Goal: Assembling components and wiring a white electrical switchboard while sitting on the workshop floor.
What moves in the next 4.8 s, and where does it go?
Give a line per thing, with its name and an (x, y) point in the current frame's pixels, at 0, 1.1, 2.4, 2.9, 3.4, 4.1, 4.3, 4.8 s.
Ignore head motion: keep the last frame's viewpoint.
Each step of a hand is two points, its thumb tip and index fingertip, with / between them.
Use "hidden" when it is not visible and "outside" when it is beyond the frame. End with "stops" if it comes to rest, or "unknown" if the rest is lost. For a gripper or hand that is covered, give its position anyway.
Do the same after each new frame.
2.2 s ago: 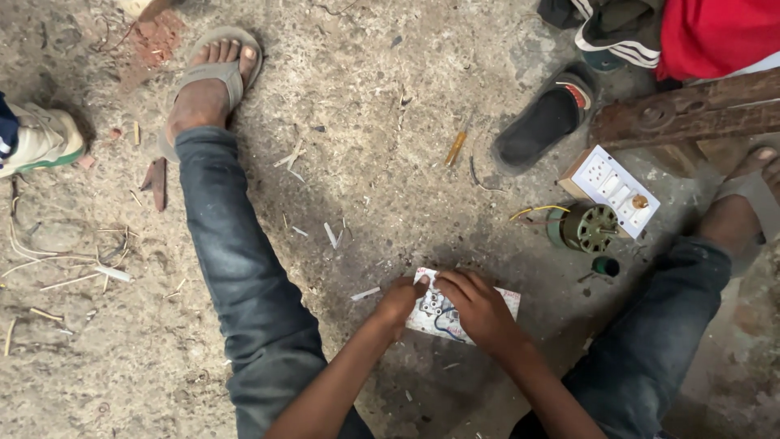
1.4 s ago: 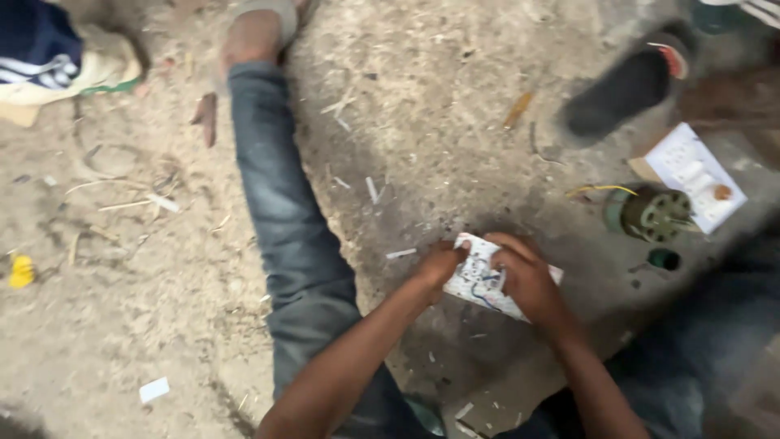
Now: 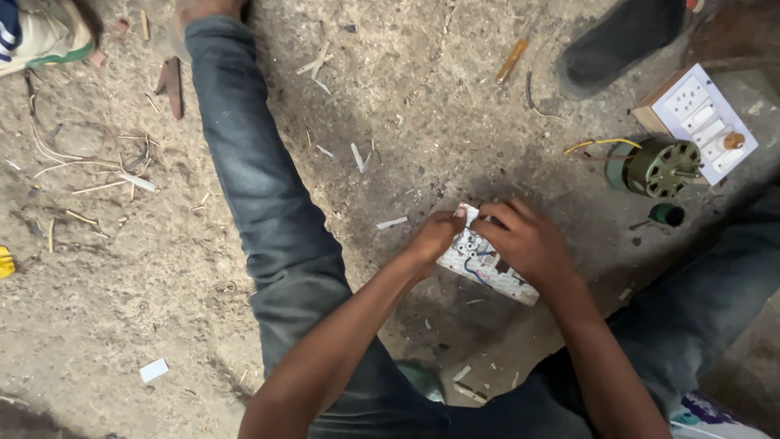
white switchboard faceplate: (494, 256) (489, 252) (494, 242) (494, 193) (475, 190) (488, 200) (487, 202) (488, 209)
white switch with blue wire: (484, 255) (482, 252) (489, 240) (492, 187) (477, 187) (486, 202) stops
white five-pin socket: (468, 244) (469, 240) (475, 224) (481, 163) (476, 157) (499, 175) stops
white five-pin socket: (514, 280) (510, 276) (516, 265) (515, 227) (478, 233) (469, 238) (477, 241) (478, 248)
left hand: (466, 210)/(474, 225) (468, 205)/(468, 226) (485, 224)/(480, 209) (455, 181)/(455, 161) (476, 202)/(476, 193) (481, 211)/(478, 201) (482, 211)/(481, 207) (483, 210)/(483, 197)
right hand: (490, 238)/(476, 225) (488, 238)/(478, 224) (503, 221)/(503, 217) (519, 215)/(511, 209) (506, 221)/(500, 208) (502, 208)/(506, 199) (507, 205)/(513, 197) (517, 203)/(517, 195)

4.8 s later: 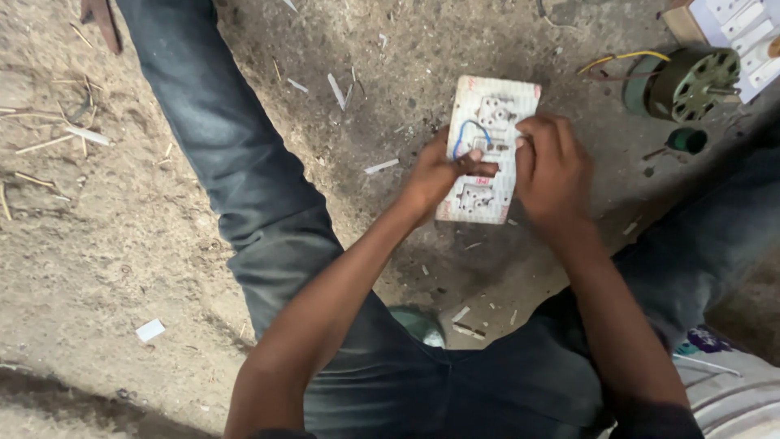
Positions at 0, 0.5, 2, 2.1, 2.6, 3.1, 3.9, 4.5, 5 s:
right hand: (520, 143)/(521, 133) (504, 155)/(507, 143) (507, 145)/(513, 136) (509, 145)/(512, 137) (503, 144)/(508, 128) (510, 142)/(518, 113) (515, 142)/(516, 115) (527, 140)/(522, 114) (532, 136)/(525, 112)

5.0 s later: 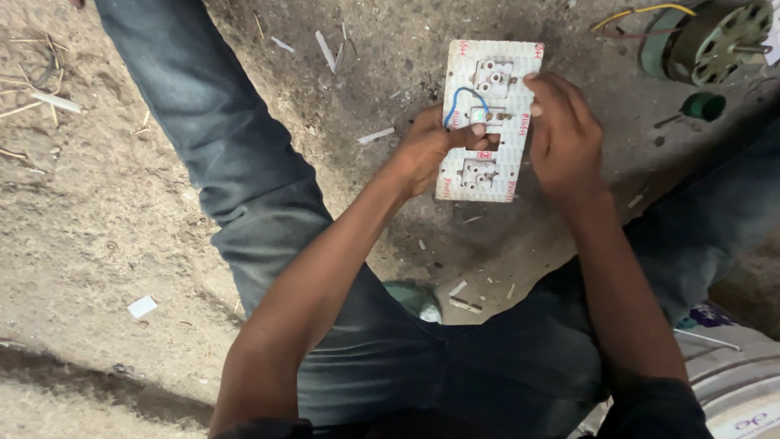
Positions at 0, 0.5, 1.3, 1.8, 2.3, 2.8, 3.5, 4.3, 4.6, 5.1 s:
white switchboard faceplate: (486, 122) (490, 124) (489, 135) (480, 139) (472, 143) (468, 149) (479, 148) stops
white switch with blue wire: (489, 116) (490, 118) (491, 132) (479, 135) (475, 143) (470, 149) (481, 147) (479, 143) stops
white five-pin socket: (494, 79) (498, 81) (503, 98) (498, 102) (490, 112) (481, 116) (490, 115) (487, 114) (486, 119) (483, 108)
white five-pin socket: (479, 174) (480, 177) (474, 187) (464, 193) (457, 192) (454, 200) (468, 200) stops
left hand: (483, 131)/(491, 119) (484, 133)/(492, 122) (487, 146)/(493, 131) (491, 147)/(486, 98) (481, 110)/(482, 91) (467, 102)/(464, 89) (473, 104)/(466, 86) (474, 100)/(458, 85) (475, 106)/(457, 88) (467, 97)/(457, 80)
right hand: (540, 108)/(534, 80) (519, 118)/(535, 70) (528, 105)/(550, 62) (525, 115)/(541, 72) (517, 120)/(526, 82) (500, 124)/(518, 84) (530, 121)/(525, 93) (506, 119)/(514, 110) (506, 122)/(509, 110) (511, 114)/(518, 105)

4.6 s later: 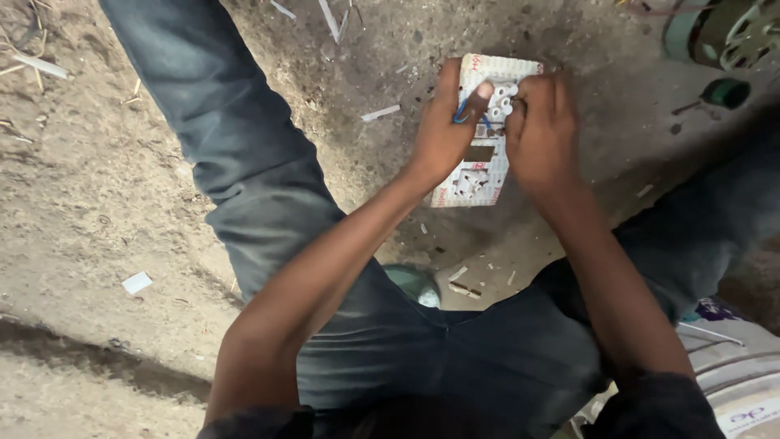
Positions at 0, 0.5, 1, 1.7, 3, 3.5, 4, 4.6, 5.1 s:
left hand: (488, 85)/(469, 64) (480, 75)/(469, 56) (483, 83)/(480, 62) (484, 79)/(476, 53) (487, 82)/(466, 35) stops
right hand: (520, 104)/(524, 91) (526, 95)/(535, 85) (521, 96)/(541, 79) (525, 96)/(545, 76) (521, 103)/(544, 77) (535, 102)/(550, 70) (544, 90)/(551, 71) (553, 90)/(556, 63) (540, 92)/(550, 57)

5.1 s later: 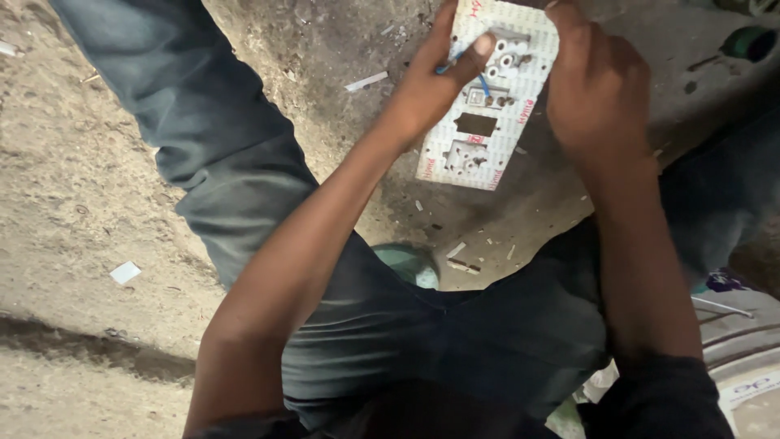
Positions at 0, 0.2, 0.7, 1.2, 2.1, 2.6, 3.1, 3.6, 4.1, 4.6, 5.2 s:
white switchboard faceplate: (486, 96) (487, 98) (488, 96) (487, 95) (530, 57) (506, 11) (527, 10) (530, 26) (496, 106) (468, 129) (468, 145)
white switch with blue wire: (486, 98) (487, 98) (488, 96) (488, 95) (534, 44) (541, 35) (548, 25) (557, 15) (497, 127) (467, 148) (468, 164)
white five-pin socket: (507, 55) (507, 56) (508, 52) (508, 52) (554, 5) hidden hidden hidden (504, 150) (464, 172) (467, 195)
white five-pin socket: (467, 157) (468, 158) (469, 156) (468, 157) (505, 112) (507, 60) (527, 54) (506, 42) (481, 82) (470, 101) (470, 108)
left hand: (489, 44)/outside (490, 45)/outside (492, 45)/outside (490, 40)/outside (496, 87)/(500, 12) (490, 55)/outside (500, 84)/outside (485, 43)/(486, 11) (489, 34)/(485, 38) (494, 56)/(486, 57) (490, 64)/(481, 64)
right hand: (551, 54)/(563, 12) (539, 62)/(559, 5) (551, 57)/(565, 1) (539, 59)/outside (583, 42)/(583, 15) (538, 76)/(581, 11) (556, 62)/(590, 13) (509, 85)/(531, 48) (512, 82)/(527, 30) (496, 96)/(514, 50) (493, 113)/(499, 53)

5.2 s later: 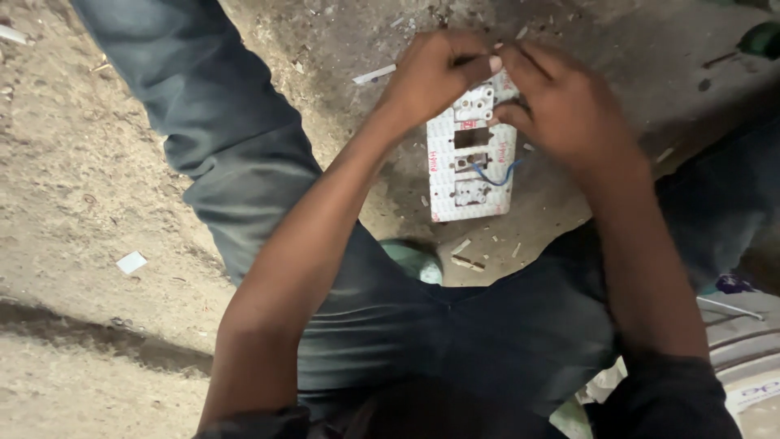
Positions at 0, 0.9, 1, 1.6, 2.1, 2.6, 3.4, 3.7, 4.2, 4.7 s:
white switchboard faceplate: (472, 143) (466, 142) (463, 142) (467, 142) (466, 135) (471, 137) (492, 97) (518, 79) (493, 48) (565, 27)
white switch with blue wire: (472, 162) (465, 161) hidden hidden hidden hidden (443, 131) stops
white five-pin socket: (470, 193) (466, 194) (462, 193) (471, 190) (467, 181) (476, 184) (491, 142) (507, 140) (491, 91) (486, 95)
left hand: (495, 61)/(486, 60) (486, 61)/(475, 62) (485, 62)/(478, 60) (488, 63)/(475, 69) (485, 63)/(479, 62) (487, 59)/(483, 58) (485, 61)/(472, 13) (507, 87)/(503, 28) (492, 66)/(480, 18) (482, 78)/(513, 32)
right hand: (497, 110)/(504, 49) (491, 108)/(493, 46) (489, 108)/(491, 48) (494, 104)/(491, 45) (505, 96)/(492, 49) (509, 82)/(498, 47) (529, 61)/(527, 54) (570, 37)/(559, 29) (511, 88)/(519, 32) (574, 55)/(608, 8)

